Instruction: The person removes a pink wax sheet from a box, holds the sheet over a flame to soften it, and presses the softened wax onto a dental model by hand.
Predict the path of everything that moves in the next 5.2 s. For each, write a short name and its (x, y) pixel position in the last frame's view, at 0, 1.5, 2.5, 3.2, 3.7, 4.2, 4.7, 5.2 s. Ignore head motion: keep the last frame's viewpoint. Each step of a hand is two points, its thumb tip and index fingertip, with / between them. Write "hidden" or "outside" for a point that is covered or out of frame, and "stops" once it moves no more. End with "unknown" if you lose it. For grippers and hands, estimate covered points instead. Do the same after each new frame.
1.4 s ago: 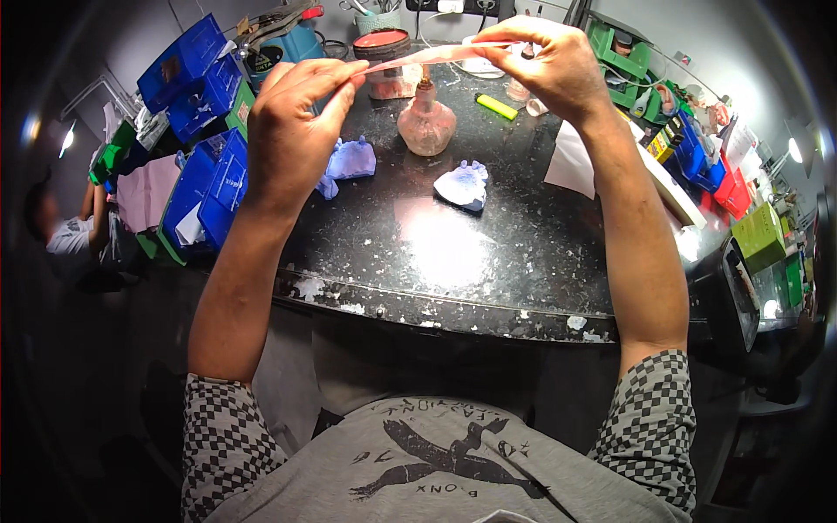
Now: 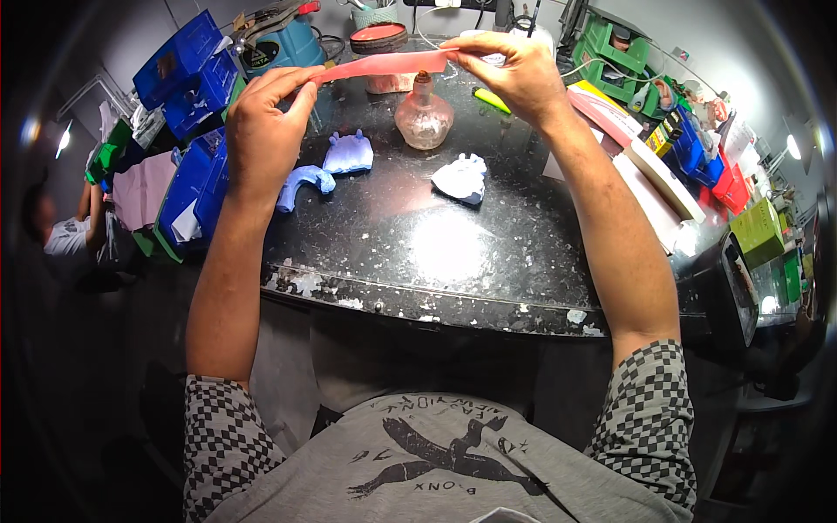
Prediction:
pink wax sheet: (386, 64) (422, 60) (388, 45) (420, 50) (445, 54) (459, 124) (444, 144) (457, 173)
left hand: (312, 85)/(316, 67) (361, 60)/(361, 49) (320, 53)/(324, 33) (343, 77)/(349, 58) (383, 66)/(384, 51) (383, 69)/(403, 40) (377, 127)/(390, 112) (383, 172)/(400, 157)
right hand: (456, 57)/(451, 43) (488, 49)/(487, 40) (470, 56)/(466, 42) (494, 39)/(489, 26) (510, 40)/(507, 29) (551, 44)/(477, 77) (489, 156)/(481, 148) (494, 167)/(494, 156)

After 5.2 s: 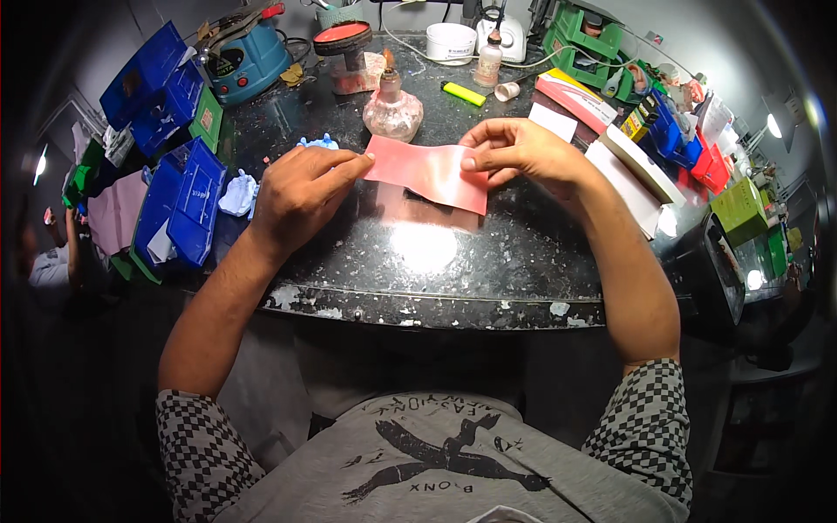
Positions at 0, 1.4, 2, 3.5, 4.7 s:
pink wax sheet: (426, 171) (416, 171) (427, 177) (437, 157) (435, 160)
left hand: (351, 176)/(366, 160) (347, 174)/(371, 130) (415, 182)/(416, 151) (439, 150)/(438, 138) (437, 147)/(439, 142)
right hand: (464, 162)/(463, 150) (461, 177)/(471, 165) (458, 165)/(460, 157) (452, 149)/(450, 138) (450, 153)/(453, 143)

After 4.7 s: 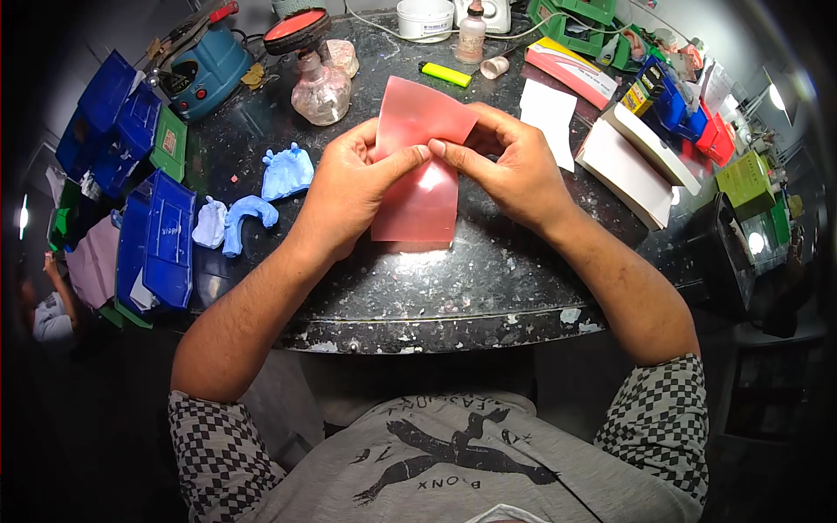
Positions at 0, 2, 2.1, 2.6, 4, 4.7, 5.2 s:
left hand: (421, 145)/(424, 137) (425, 146)/(437, 145) (422, 144)/(433, 137) (409, 139)/(415, 129) (424, 155)/(432, 153) (431, 158)/(426, 133) (433, 151)/(426, 131)
right hand: (437, 150)/(440, 136) (441, 150)/(450, 115) (442, 139)/(459, 120) (443, 141)/(453, 141) (439, 159)/(445, 136) stops

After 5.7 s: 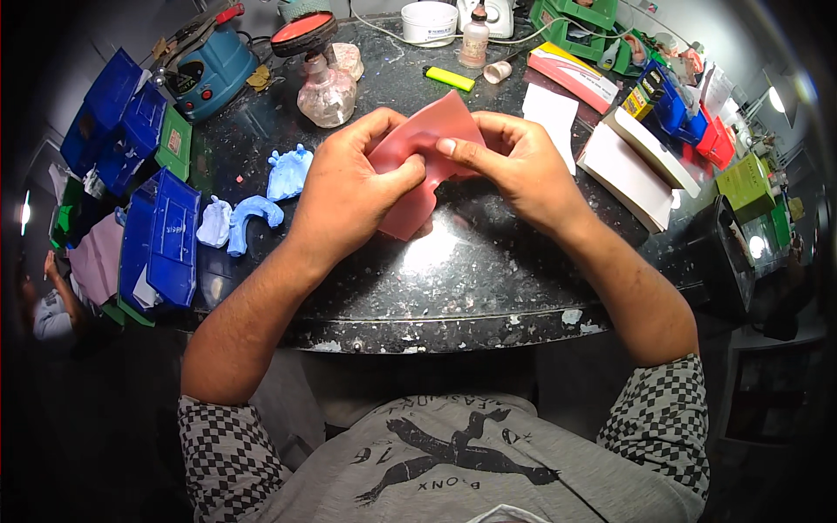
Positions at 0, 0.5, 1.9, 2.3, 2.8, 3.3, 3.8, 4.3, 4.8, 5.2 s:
pink wax sheet: (418, 153) (414, 172) (437, 201) (448, 98) (431, 114) (429, 113) (421, 119) stops
left hand: (419, 157)/(418, 143) (415, 173)/(413, 166) (440, 217)/(439, 168) (349, 86)/(378, 100) (426, 140)/(430, 139) (435, 141)/(451, 144) (417, 142)/(432, 141) (417, 134)/(431, 139) (412, 130)/(428, 130) (411, 131)/(425, 128)
right hand: (445, 143)/(435, 137) (437, 163)/(434, 143) (457, 205)/(445, 195) (477, 115)/(458, 113) (456, 134)/(469, 107) (458, 131)/(472, 110) (444, 143)/(449, 154) (437, 163)/(433, 158) (451, 151)/(429, 142) (455, 132)/(433, 132)

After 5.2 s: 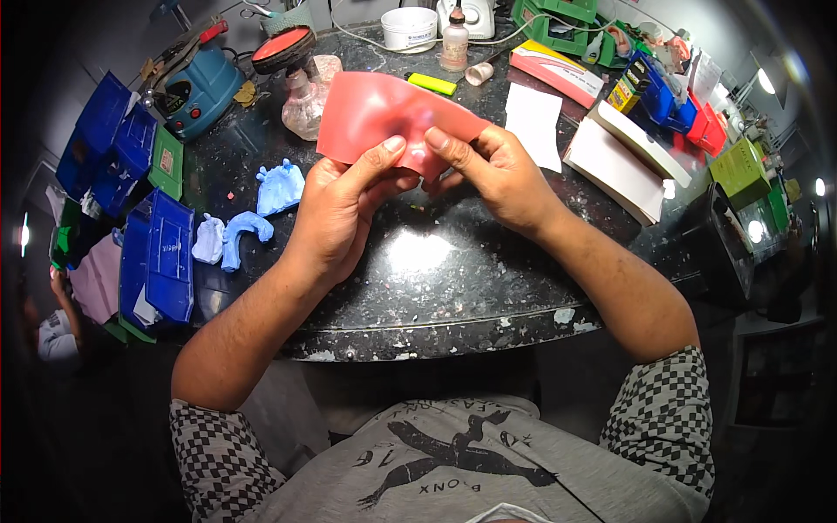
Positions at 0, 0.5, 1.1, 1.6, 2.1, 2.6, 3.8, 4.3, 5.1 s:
pink wax sheet: (396, 123) (398, 134) (402, 142) (409, 148) (414, 155) (411, 155) (404, 153) (406, 160) (409, 150)
left hand: (389, 140)/(405, 135) (405, 157)/(410, 149) (405, 169)/(413, 155) (410, 155)/(416, 145) (408, 157)/(415, 150) (406, 150)/(416, 146) (373, 124)/(393, 141) (375, 128)/(387, 154) (407, 157)/(411, 156)
right hand: (432, 137)/(413, 139) (429, 152)/(429, 143) (426, 158)/(428, 151) (429, 157)/(429, 154) (428, 151)/(425, 153) (427, 152)/(422, 153) (422, 166)/(423, 161) (418, 178)/(427, 171) (425, 162)/(427, 157)

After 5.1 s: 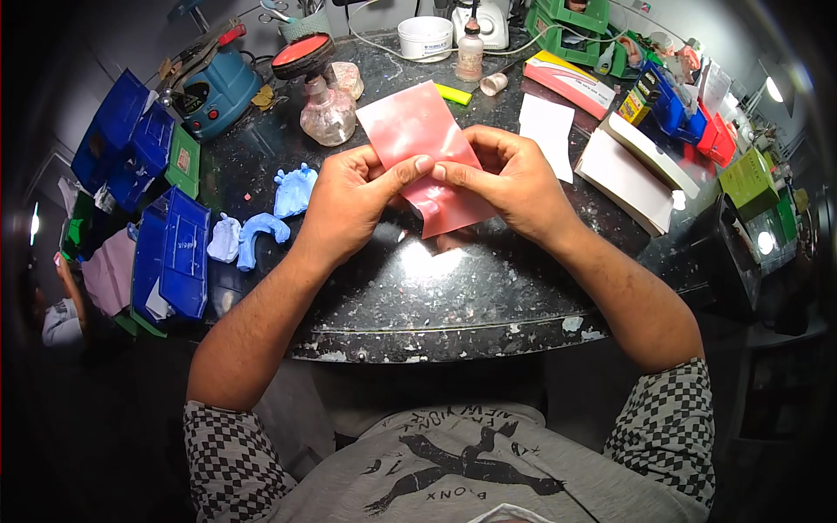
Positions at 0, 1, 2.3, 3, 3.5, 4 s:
pink wax sheet: (425, 157) (406, 141) (420, 179) (425, 178) (418, 187) (422, 189)
left hand: (423, 164)/(427, 163) (419, 154)/(424, 143) (424, 192)/(419, 177) (424, 158)/(430, 153) (415, 148)/(432, 146) (429, 167)/(431, 151)
right hand: (440, 169)/(442, 165) (435, 166)/(429, 164) (446, 176)/(459, 120) (449, 158)/(457, 123) (458, 149)/(449, 135) (452, 152)/(439, 148)

